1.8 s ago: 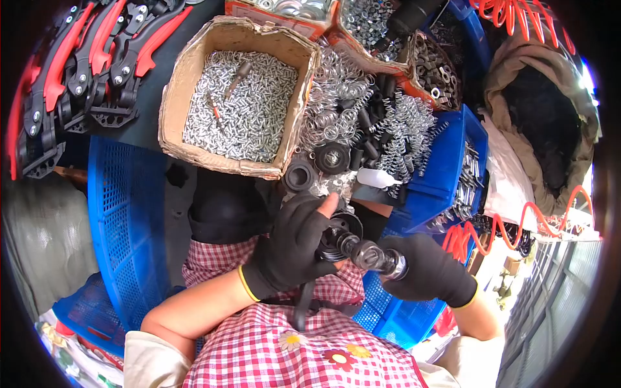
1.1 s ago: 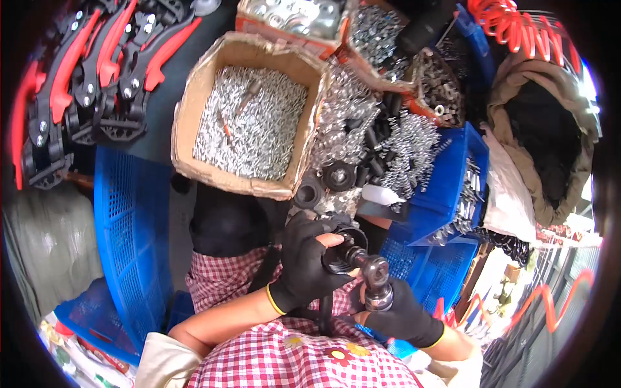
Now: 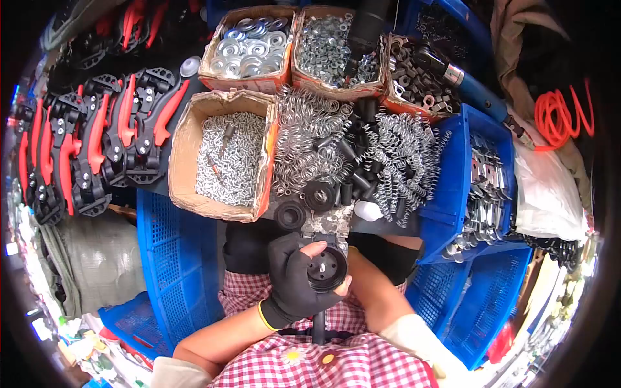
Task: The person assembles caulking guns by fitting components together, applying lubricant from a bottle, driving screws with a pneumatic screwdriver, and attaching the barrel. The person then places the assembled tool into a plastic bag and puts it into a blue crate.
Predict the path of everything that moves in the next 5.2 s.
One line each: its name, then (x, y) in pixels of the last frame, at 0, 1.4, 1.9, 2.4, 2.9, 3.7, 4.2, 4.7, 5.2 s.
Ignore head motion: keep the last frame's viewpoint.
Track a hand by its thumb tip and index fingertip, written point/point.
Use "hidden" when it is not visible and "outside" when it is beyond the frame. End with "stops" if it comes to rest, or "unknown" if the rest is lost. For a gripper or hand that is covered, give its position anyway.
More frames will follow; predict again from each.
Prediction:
black caulking gun body with red trigger and steel rod: (326, 269) (320, 268) (320, 268) (320, 268) (320, 268) (311, 284) (329, 275) stops
white plastic plunger disc: hidden hidden outside outside (196, 42) (287, 246) (302, 253) (291, 318) (332, 323)
large silver washer: hidden hidden hidden hidden hidden (320, 231) (323, 240) (341, 323) hidden
small silver nut: hidden hidden hidden hidden (330, 319) (344, 321) (337, 315) hidden hidden
left hand: (344, 277)/(316, 244) outside outside (212, 60)/(220, 52) (221, 24)/(219, 27) (300, 237)/(314, 231) (307, 236)/(312, 232) (337, 317)/(338, 306) (355, 378)/(351, 329)
right hand: (323, 233)/(326, 228) (327, 61)/(327, 59) (353, 335)/(344, 324) (325, 337)/(344, 295) (327, 362)/(335, 310) (336, 349)/(353, 311) (344, 344)/(351, 316) (342, 317)/(331, 290) (321, 71)/(318, 69)

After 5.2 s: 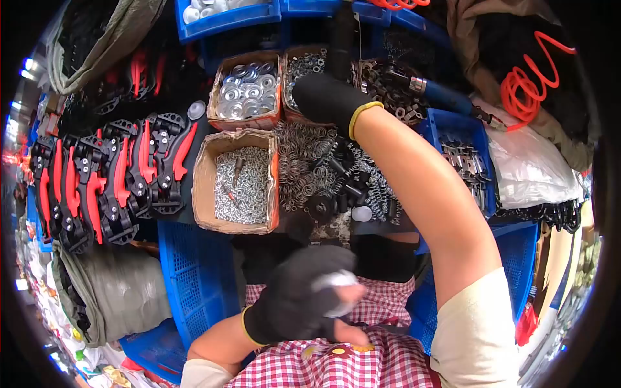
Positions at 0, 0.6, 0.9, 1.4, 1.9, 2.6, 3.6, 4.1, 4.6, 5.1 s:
black caulking gun body with red trigger and steel rod: (333, 261) (332, 265) (332, 274) (329, 266) (329, 266) (329, 266) (87, 362) (72, 286) (444, 206) (464, 231)
white plastic plunger disc: (336, 291) (332, 290) (327, 294) (325, 291) (323, 284) (325, 289) hidden hidden hidden hidden
left hand: (363, 341)/(348, 289) (355, 307)/(312, 273) (352, 311)/(325, 280) (320, 304)/(288, 257) (324, 219)/(320, 215) (313, 246)/(313, 243) (123, 324)/(105, 305) (160, 289)/(147, 282) (124, 169)/(139, 140) (86, 26)/(88, 16)
right hand: (307, 104)/(304, 103) (335, 259)/(335, 248) (349, 309)/(342, 300) (337, 329)/(331, 290) (346, 369)/(360, 332) (318, 292)/(330, 251) outside (349, 380)/(352, 375) (329, 249)/(374, 136) (368, 222)/(412, 150)

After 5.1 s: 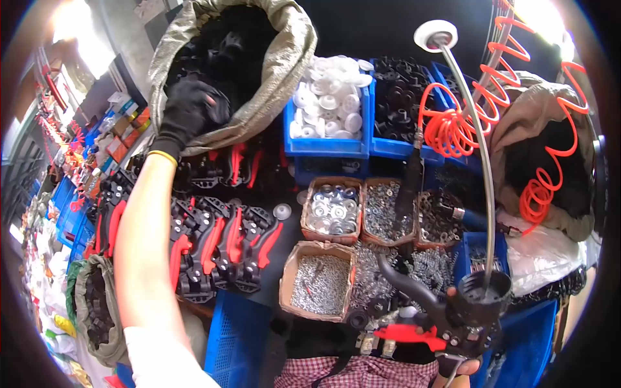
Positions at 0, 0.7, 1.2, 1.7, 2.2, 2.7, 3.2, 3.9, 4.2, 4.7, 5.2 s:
black caulking gun body with red trigger and steel rod: (475, 312) (341, 319) (357, 337) (362, 335) stops
white plastic plunger disc: (436, 36) (361, 129) (315, 185) (313, 202) (320, 228) (310, 229) (317, 218) stops
black plastic housing cover: (213, 105) (331, 343) (341, 343) (349, 344) (356, 344) (369, 349) stops
black pneumatic screwdriver: (410, 182) (410, 182) (410, 182) (410, 182) (410, 182) (410, 182) (410, 182) (441, 264) (436, 358) (426, 386) outside
left hand: (206, 100)/(211, 92) (365, 340)/(362, 308) (352, 354)/(350, 335) (360, 348)/(361, 329) (343, 350)/(358, 337) (363, 349)/(345, 330) (373, 338)/(360, 320) (335, 301)/(337, 292) (328, 297)/(328, 292) (339, 324)/(343, 321) (338, 351)/(350, 348)
right hand: (423, 312)/(450, 269) (343, 336)/(362, 317) (484, 216)/(484, 211) (474, 182)/(477, 178) (355, 353)/(354, 346) (380, 349)/(386, 342) (404, 210)/(424, 193) (439, 276)/(450, 230) (413, 375)/(448, 334) outside/(448, 368) outside/(434, 380)

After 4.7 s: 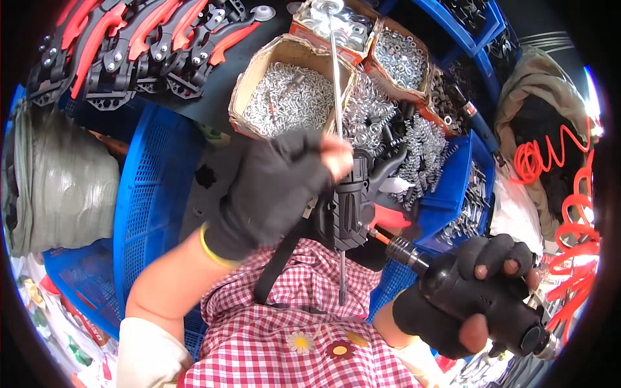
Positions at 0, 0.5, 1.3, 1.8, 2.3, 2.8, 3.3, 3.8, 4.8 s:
black pneumatic screwdriver: (480, 303) (468, 308) (439, 240) (475, 249) (493, 261) (490, 275) (489, 223) (466, 206) (476, 318)
left hand: (336, 155)/(343, 152) (324, 209)/(347, 206) (344, 222)/(332, 216) (303, 128)/(293, 124) (324, 119)/(322, 115) (345, 182)/(359, 189) (294, 127)/(280, 121) (305, 95)/(292, 95) (342, 238)/(348, 248)
right hand: (466, 328)/(533, 272) (466, 356)/(530, 287) (412, 284)/(469, 193) (464, 270)/(518, 199) (498, 286)/(539, 212) (501, 320)/(542, 248) (495, 271)/(525, 178) (448, 187)/(492, 161) (478, 354)/(532, 286)

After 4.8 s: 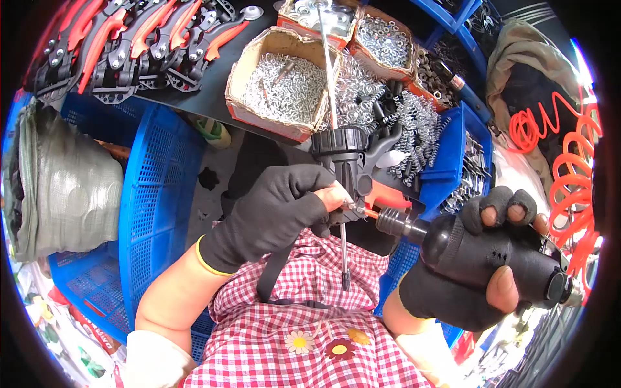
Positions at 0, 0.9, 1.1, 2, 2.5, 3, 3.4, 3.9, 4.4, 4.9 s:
black caulking gun body with red trigger and steel rod: (343, 163) (339, 164) (340, 160) (187, 379) outside outside outside outside hidden (566, 191)
white plastic plunger disc: hidden hidden outside (66, 308) hidden outside hidden hidden hidden hidden
black plastic housing cover: (345, 182) (339, 180) (339, 176) outside outside outside outside hidden hidden (583, 206)
black pneumatic screwdriver: (490, 260) (446, 247) (495, 191) hidden hidden hidden (411, 20) stops
black tube barrel: hidden hidden hidden hidden hidden outside hidden hidden (502, 348) (471, 272)
left hand: (338, 194)/(345, 206) (350, 185)/(336, 168) (350, 187)/(334, 166) outside/(189, 371) (179, 366)/(183, 365) outside unknown
right hand: (502, 297)/(544, 213) (409, 258)/(464, 200) (510, 212)/(535, 143) (239, 380)/(183, 342) outside/(162, 374) outside outside outside (421, 325)/(485, 280) (405, 315)/(441, 249)

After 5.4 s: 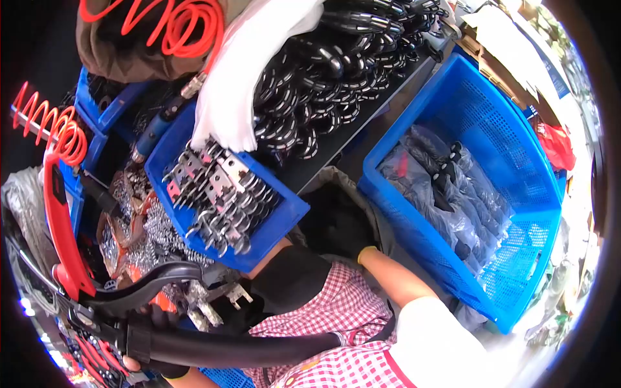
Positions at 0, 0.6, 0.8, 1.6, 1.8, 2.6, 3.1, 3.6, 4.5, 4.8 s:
black caulking gun body with red trigger and steel rod: (112, 325) (84, 309) (84, 305) hidden hidden outside outside hidden (537, 145) (463, 229)
black plastic housing cover: hidden hidden hidden hidden hidden outside outside hidden (531, 135) (453, 230)
black tube barrel: (238, 349) (196, 307) (194, 298) (180, 339) (179, 355) hidden hidden hidden (439, 310) (451, 334)
black ribbed end cap: hidden (343, 278) (368, 336) outside (299, 314) hidden hidden hidden (387, 370) (442, 369)
left hand: (130, 367)/(129, 307) (85, 319)/(88, 291) (84, 311)/(88, 284) unknown
right hand: (329, 225)/(332, 220) (357, 284)/(340, 261) (354, 359)/(378, 337) outside (292, 288)/(274, 297) outside unknown

